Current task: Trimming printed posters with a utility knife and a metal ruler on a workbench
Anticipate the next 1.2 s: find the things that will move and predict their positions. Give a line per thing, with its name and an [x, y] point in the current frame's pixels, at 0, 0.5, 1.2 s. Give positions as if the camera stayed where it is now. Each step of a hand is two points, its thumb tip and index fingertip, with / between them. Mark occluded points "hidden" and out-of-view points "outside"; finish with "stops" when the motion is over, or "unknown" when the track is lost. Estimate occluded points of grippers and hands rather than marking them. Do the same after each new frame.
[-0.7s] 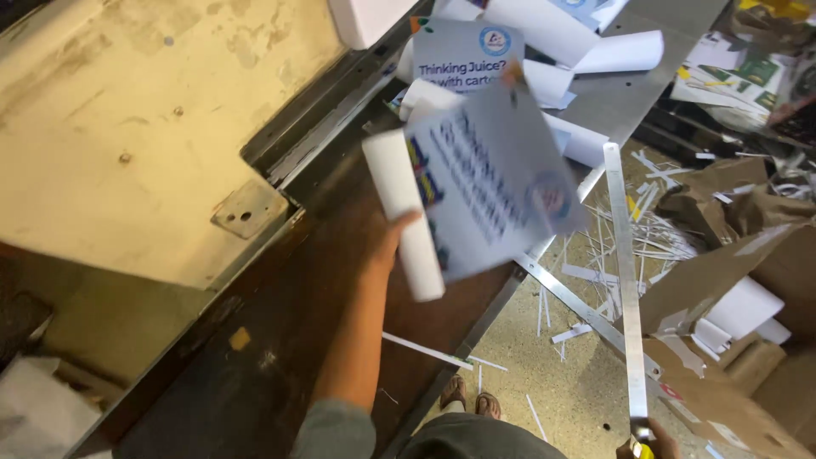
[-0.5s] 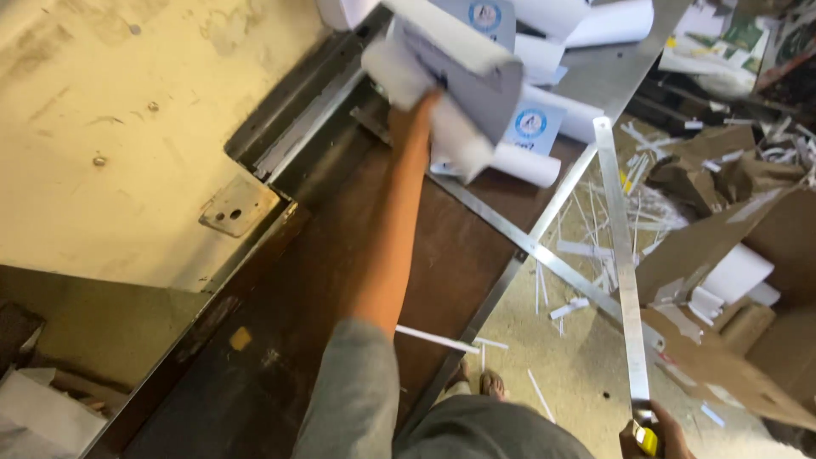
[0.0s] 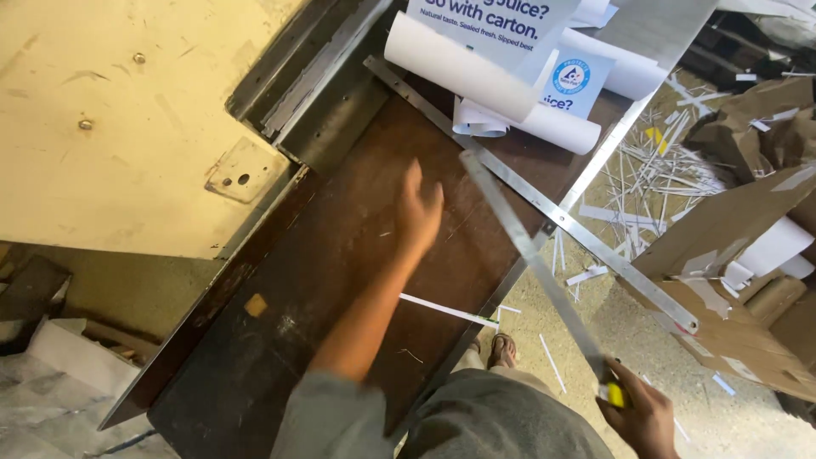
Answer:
metal ruler: [533, 261] [472, 171] [487, 187]
yellow utility knife: [617, 397] [595, 254] [732, 451]
long white paper strip: [449, 310] [442, 318] [559, 320]
left hand: [437, 186]/[415, 161] [477, 325]/[476, 326] outside
right hand: [599, 397]/[609, 361] [562, 252]/[561, 232] [690, 454]/[694, 443]

